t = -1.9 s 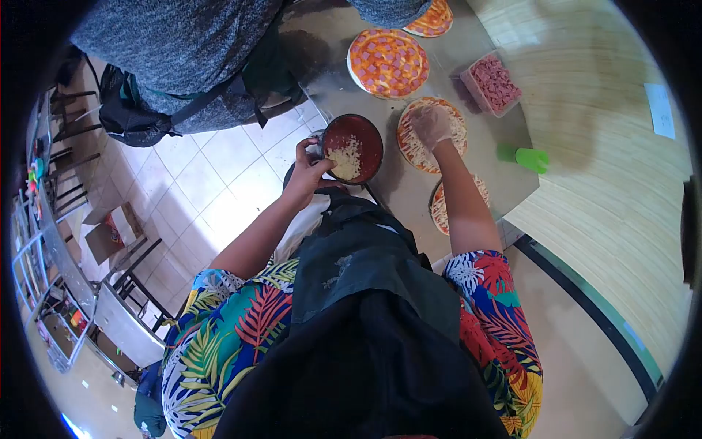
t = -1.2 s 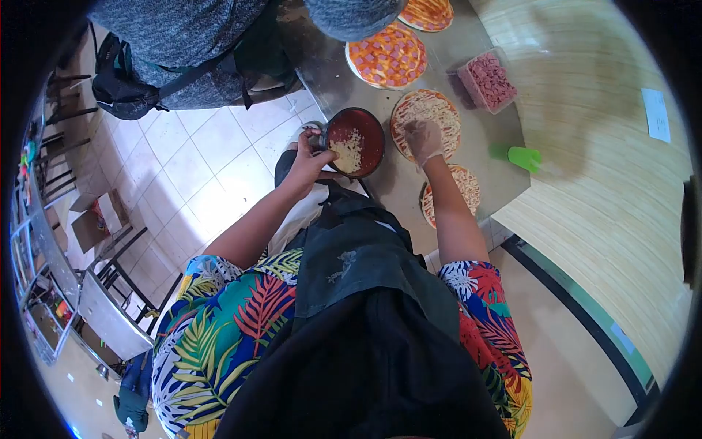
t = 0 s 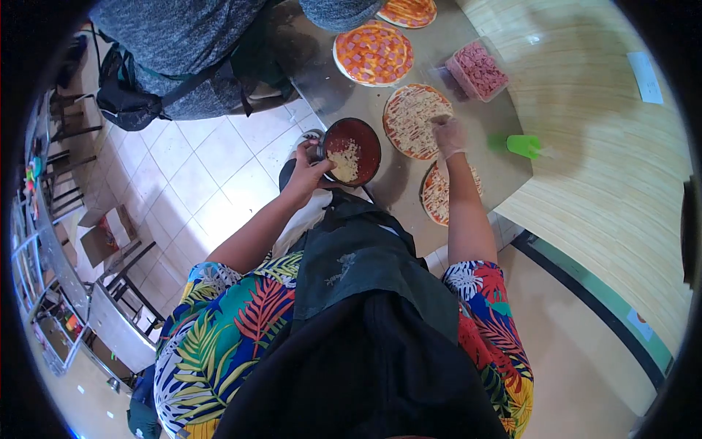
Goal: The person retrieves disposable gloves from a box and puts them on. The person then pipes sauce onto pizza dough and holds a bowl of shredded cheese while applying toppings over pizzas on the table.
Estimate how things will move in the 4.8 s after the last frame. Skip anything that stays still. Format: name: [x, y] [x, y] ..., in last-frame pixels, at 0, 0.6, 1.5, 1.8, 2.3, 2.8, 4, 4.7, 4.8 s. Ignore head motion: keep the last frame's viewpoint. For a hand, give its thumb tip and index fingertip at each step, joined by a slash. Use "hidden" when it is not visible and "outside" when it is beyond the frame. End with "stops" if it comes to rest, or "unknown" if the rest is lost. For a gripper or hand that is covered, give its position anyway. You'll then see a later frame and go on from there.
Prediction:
black and red bowl of shredded cheese: [351, 153] [467, 134] [488, 128] stops
piping bag of white sauce: [542, 149] [542, 149] [525, 145] [549, 149] [594, 187] [602, 232] [503, 170] [440, 173] [436, 154]
left hand: [332, 163]/[318, 143] [452, 136]/[434, 120] [465, 144]/[459, 139] [462, 155]/[458, 152] [584, 179]/[594, 162] [593, 223]/[578, 222] [466, 178]/[473, 172] [436, 195]/[442, 197] [433, 183]/[438, 185]
right hand: [434, 123]/[431, 119] [481, 193]/[479, 190] [530, 138]/[530, 139] [561, 147]/[555, 146] [622, 180]/[619, 171] [649, 222]/[645, 209] [499, 188]/[473, 181] [441, 121]/[434, 117] [434, 110]/[428, 108]

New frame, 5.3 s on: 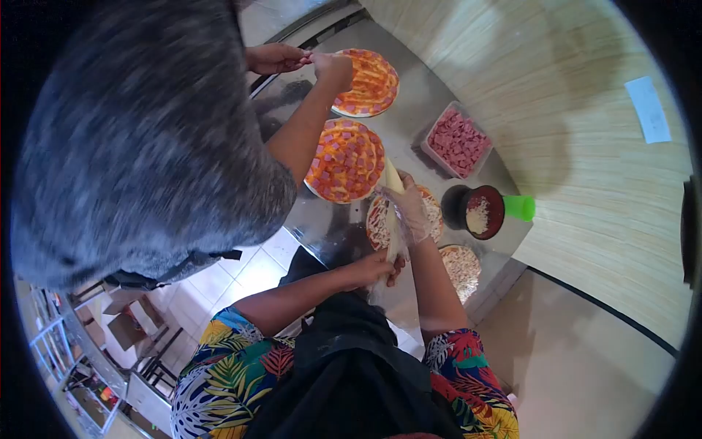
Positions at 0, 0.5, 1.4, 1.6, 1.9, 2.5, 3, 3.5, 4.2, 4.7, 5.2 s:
piping bag of white sauce: [394, 214] [367, 182] [351, 182] [347, 177] [339, 177] [354, 157] [352, 178] [342, 195] [380, 162] [378, 164] [372, 179]
left hand: [395, 270]/[403, 266] [378, 232]/[382, 229] [359, 220]/[365, 220] [357, 214]/[362, 213] [354, 211]/[357, 209] [356, 206]/[359, 206] [365, 212]/[367, 212] [369, 223]/[367, 225] [382, 209]/[385, 207] [382, 210]/[382, 211] [390, 218]/[388, 220]
right hand: [379, 186]/[389, 173] [353, 149]/[360, 137] [329, 154]/[332, 151] [324, 150]/[331, 148] [321, 151]/[328, 150] [333, 134]/[341, 138] [335, 158]/[339, 152] [329, 173]/[333, 171] [360, 141]/[356, 135] [361, 148]/[358, 141] [355, 158]/[353, 153]

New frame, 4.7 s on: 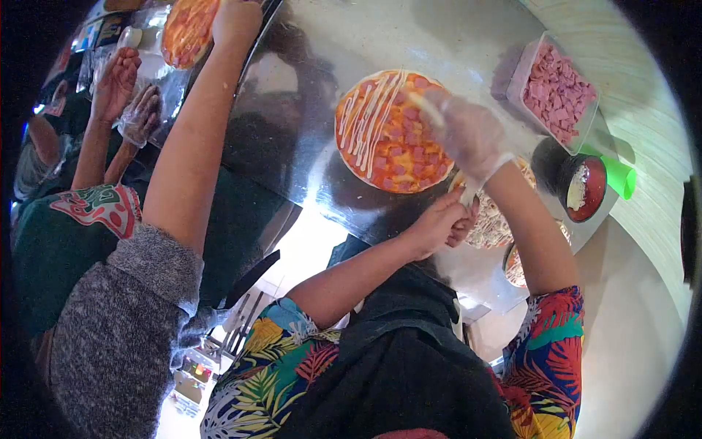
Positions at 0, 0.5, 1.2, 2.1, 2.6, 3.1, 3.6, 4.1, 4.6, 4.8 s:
piping bag of white sauce: [456, 148] [450, 172] [462, 170] [470, 177] [483, 161] [488, 163] [488, 173] [486, 187] [482, 208] [494, 188]
left hand: [468, 215]/[468, 214] [479, 225]/[476, 229] [477, 237]/[480, 233] [489, 237]/[491, 234] [494, 234]/[498, 230] [495, 237]/[499, 232] [498, 240]/[502, 235] [500, 241]/[503, 238] [500, 252]/[506, 247] [502, 252]/[508, 247]
right hand: [427, 128]/[420, 114] [420, 143]/[417, 131] [428, 152]/[435, 147] [447, 154]/[447, 144] [462, 139]/[459, 127] [467, 141]/[462, 124] [468, 152]/[465, 139] [470, 167]/[468, 154] [470, 183]/[466, 170] [482, 169]/[479, 157]

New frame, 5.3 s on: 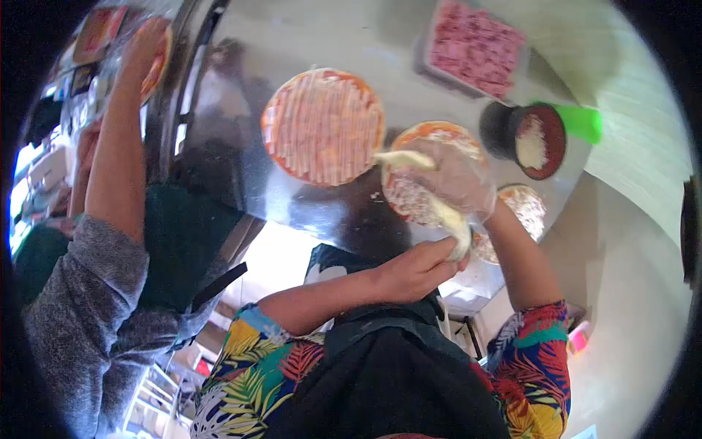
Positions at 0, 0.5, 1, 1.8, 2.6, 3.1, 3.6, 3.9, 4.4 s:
black and red bowl of shredded cheese: [537, 140] [537, 140] [537, 140] [537, 140] [537, 140] [539, 140] [552, 192] [526, 194] [423, 159]
piping bag of white sauce: [434, 195] [466, 247] [539, 251] [653, 201] [584, 139] stops
left hand: [455, 268]/[457, 264] [489, 333]/[487, 328] [567, 310]/[547, 308] [667, 195]/[653, 203] [602, 119]/[580, 102] [514, 124]/[499, 102] [532, 190]/[523, 153] [509, 198]/[492, 153] [427, 191]/[374, 142]
right hand: [406, 169]/[402, 158] [540, 152]/[547, 137] [565, 186]/[570, 182] [566, 245]/[568, 241] [565, 244]/[568, 239] [566, 230]/[568, 223] [544, 192]/[548, 170] [513, 205]/[511, 181] [422, 176]/[420, 151]

